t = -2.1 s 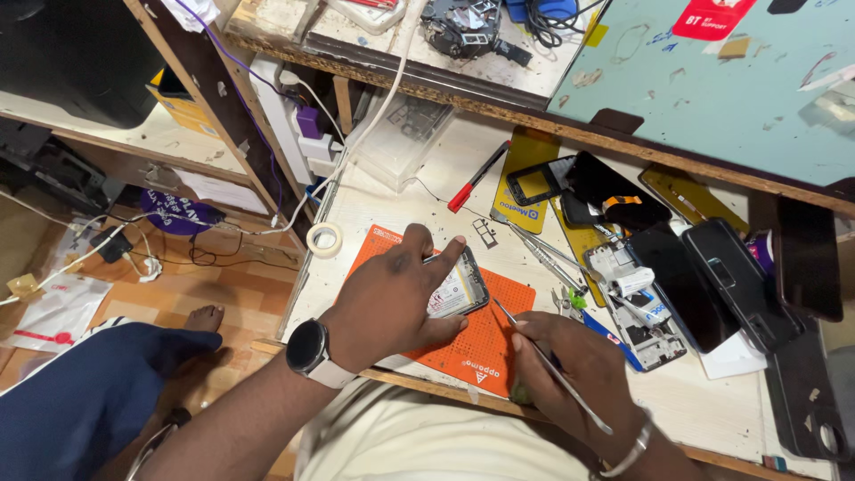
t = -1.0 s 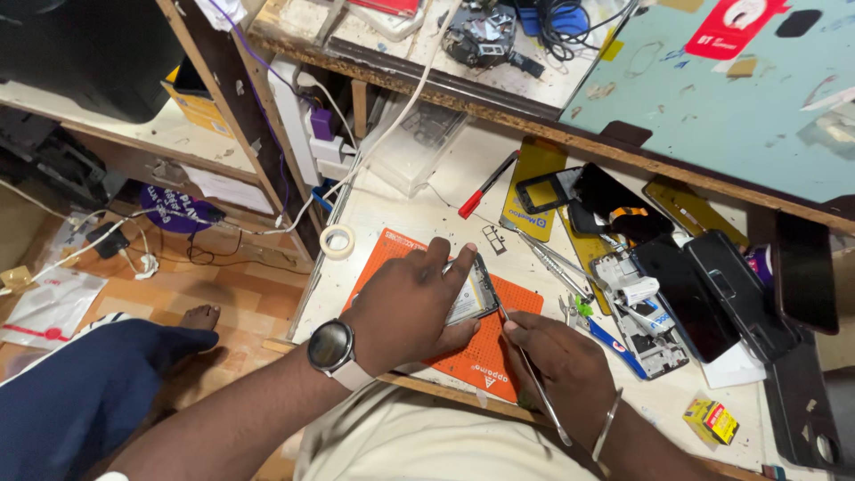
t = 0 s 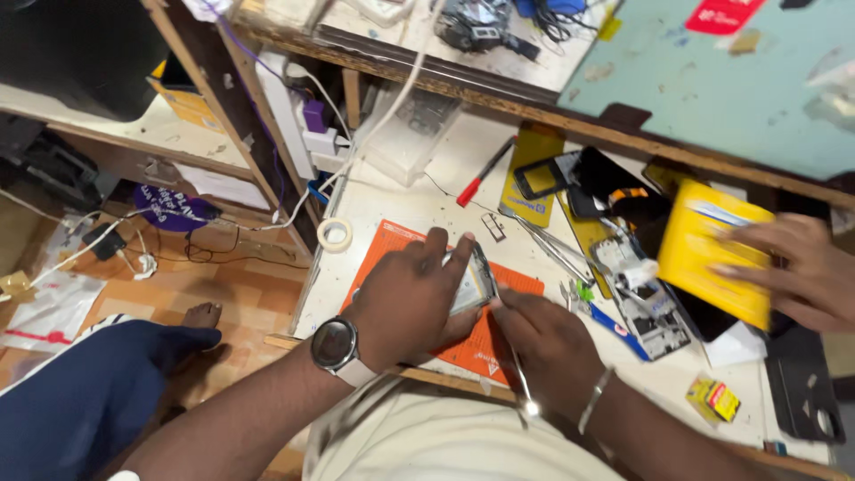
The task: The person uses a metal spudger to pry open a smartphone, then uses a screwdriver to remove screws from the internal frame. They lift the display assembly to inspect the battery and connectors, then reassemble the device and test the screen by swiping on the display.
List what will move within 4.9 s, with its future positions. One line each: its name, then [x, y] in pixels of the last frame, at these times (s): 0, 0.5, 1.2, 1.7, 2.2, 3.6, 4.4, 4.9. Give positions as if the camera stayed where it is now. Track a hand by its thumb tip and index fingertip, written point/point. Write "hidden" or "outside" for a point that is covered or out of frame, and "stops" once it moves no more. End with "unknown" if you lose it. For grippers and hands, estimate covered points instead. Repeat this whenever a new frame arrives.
metal spudger: [513, 350] [520, 361] [520, 352] [501, 321] [506, 321] [499, 286] [568, 292] [532, 357]
right hand: [509, 345]/[500, 304] [505, 331]/[497, 296] [500, 319]/[498, 300] [494, 315]/[493, 304] [492, 311]/[491, 305] [478, 286]/[492, 268] [539, 267]/[527, 258] [512, 342]/[524, 350]

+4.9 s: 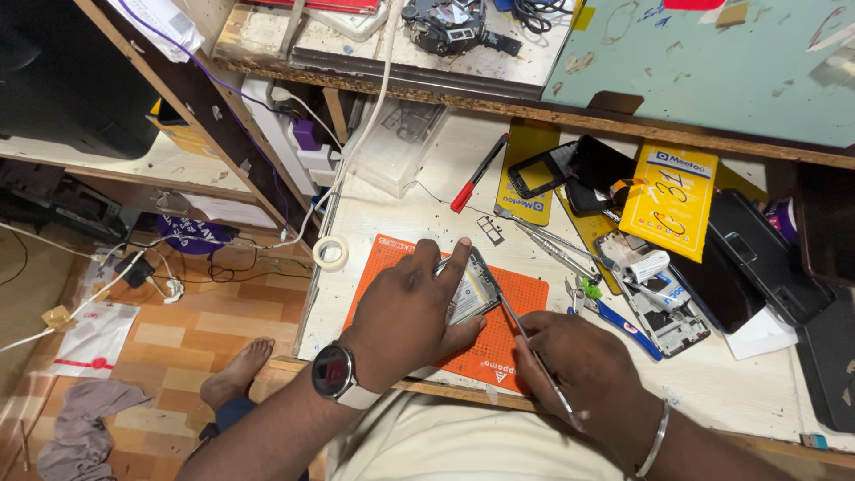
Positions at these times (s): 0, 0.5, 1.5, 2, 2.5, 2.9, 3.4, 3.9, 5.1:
metal spudger: [538, 362] [534, 362] [508, 352] [514, 359] [502, 342] [498, 331] [494, 322] [520, 366] [507, 354]
right hand: [517, 349]/[530, 356] [516, 352]/[534, 357] [503, 381]/[506, 360] [508, 378]/[507, 349] [501, 375]/[495, 337] [494, 361]/[498, 343] [492, 350]/[498, 341] [510, 378]/[510, 348] [497, 381]/[506, 363]

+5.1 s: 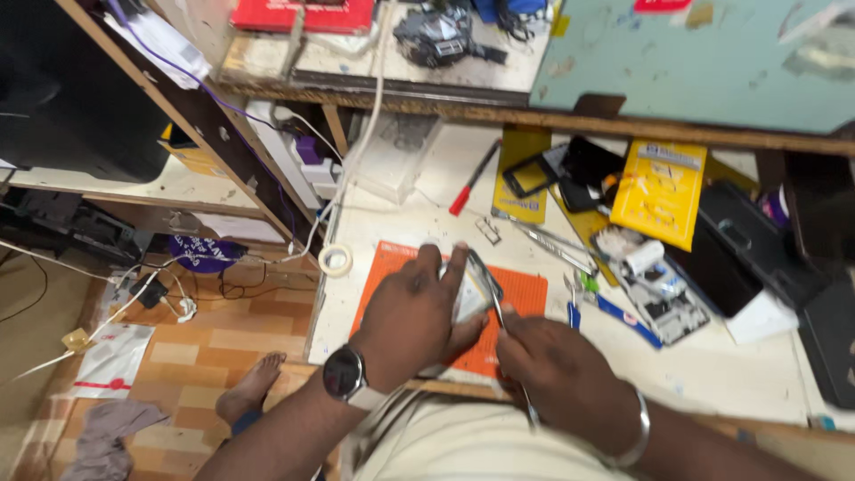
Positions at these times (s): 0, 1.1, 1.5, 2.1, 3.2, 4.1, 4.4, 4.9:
metal spudger: [510, 350] [524, 368] [520, 368] [506, 349] [500, 360] [540, 272] [511, 268] [529, 263]
right hand: [502, 377]/[509, 358] [517, 386]/[518, 363] [514, 385]/[515, 365] [503, 370]/[505, 353] [495, 368]/[496, 350] [506, 263]/[507, 249] [493, 270]/[500, 264] [486, 263]/[509, 249]

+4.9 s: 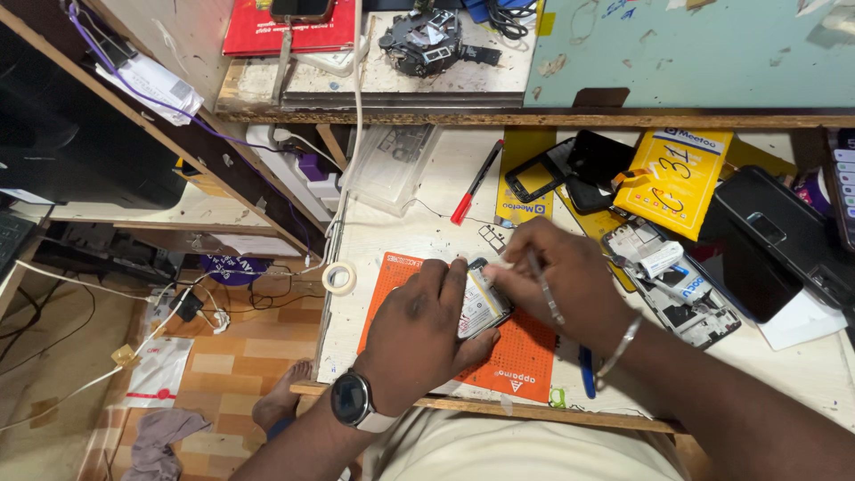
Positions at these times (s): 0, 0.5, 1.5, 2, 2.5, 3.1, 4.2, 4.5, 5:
metal spudger: [537, 271] [519, 278] [593, 312] [523, 294] [530, 303] [532, 298] [524, 307] [518, 310] [522, 300]
left hand: [492, 339]/[459, 262] [493, 339]/[460, 263] [493, 348]/[470, 272] [490, 354]/[461, 277] [481, 347]/[463, 270] [478, 347]/[464, 269] [476, 339]/[462, 269] [431, 228]/[398, 207] [428, 204]/[397, 200]
right hand: [491, 273]/[514, 258] [491, 275]/[504, 271] [547, 307]/[541, 293] [503, 300]/[508, 290] [508, 293]/[513, 284] [513, 294]/[519, 285] [501, 301]/[514, 285] [519, 302]/[507, 289] [509, 287]/[507, 276]

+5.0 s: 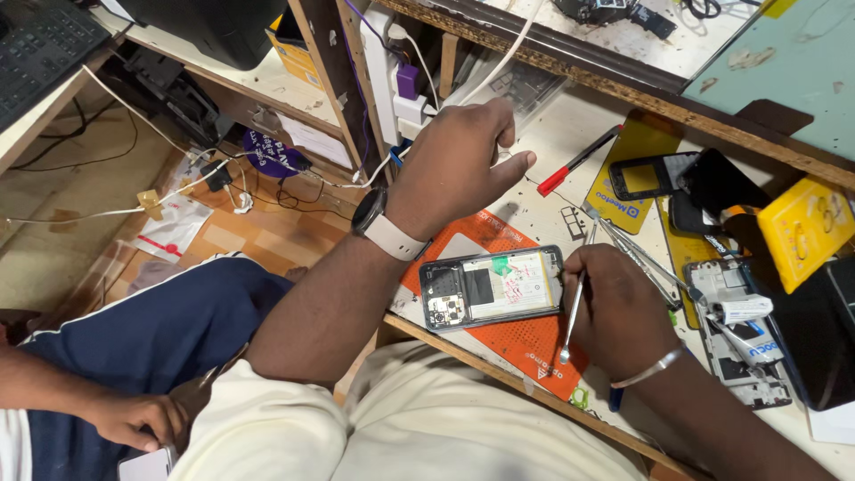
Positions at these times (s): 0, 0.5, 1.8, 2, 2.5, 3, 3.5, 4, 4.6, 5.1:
metal spudger: [577, 294] [564, 296] [622, 269] [609, 285] [615, 280] [616, 289] [607, 292] [597, 313] [576, 312] [560, 311]
opened smartphone with white battery: [492, 289] [492, 289] [491, 290] [490, 289] [500, 274] [503, 278] [504, 290] [510, 299] stops
left hand: [528, 161]/[498, 145] [535, 172]/[503, 153] [522, 308]/[513, 246] [519, 324]/[510, 242] [541, 287]/[535, 239] [543, 290]/[548, 243] [549, 289]/[534, 257] [557, 297]/[540, 261] stops
right hand: [568, 277]/[573, 265] [570, 300]/[559, 279] [615, 265]/[626, 241] [606, 260]/[617, 246] [578, 272]/[591, 265] [575, 272]/[588, 267] [571, 273]/[587, 274] [573, 299]/[583, 293] [568, 288]/[577, 289] [550, 297]/[562, 285]

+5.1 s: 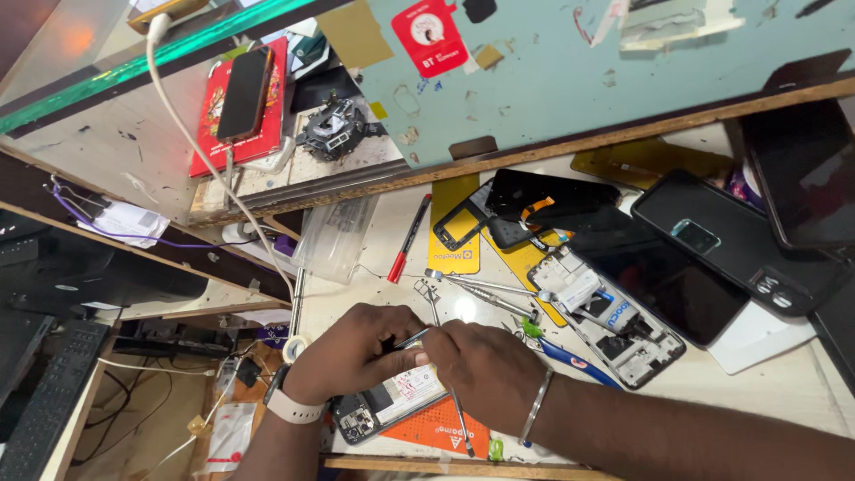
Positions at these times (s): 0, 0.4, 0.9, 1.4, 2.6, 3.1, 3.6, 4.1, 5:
metal spudger: [449, 371] [477, 369] [490, 339] [482, 342] [477, 351] [498, 341] [477, 353] [484, 336] [474, 323]
opened smartphone with white battery: [398, 387] [402, 388] [406, 384] [408, 386] [409, 385] [408, 384] [410, 384] stops
left hand: [428, 361]/[412, 342] [435, 359]/[425, 336] [443, 355]/[427, 333] [443, 355]/[434, 328] [449, 355]/[433, 330] [448, 356]/[432, 334] [449, 355]/[430, 331] [438, 375]/[430, 333] [443, 371]/[432, 330]
right hand: [436, 364]/[438, 349] [464, 351]/[441, 325] [461, 348]/[464, 329] [475, 350]/[465, 341] [455, 348]/[452, 339] [466, 340]/[479, 318] [455, 346]/[447, 338] [444, 355]/[454, 320] [443, 331]/[459, 319]

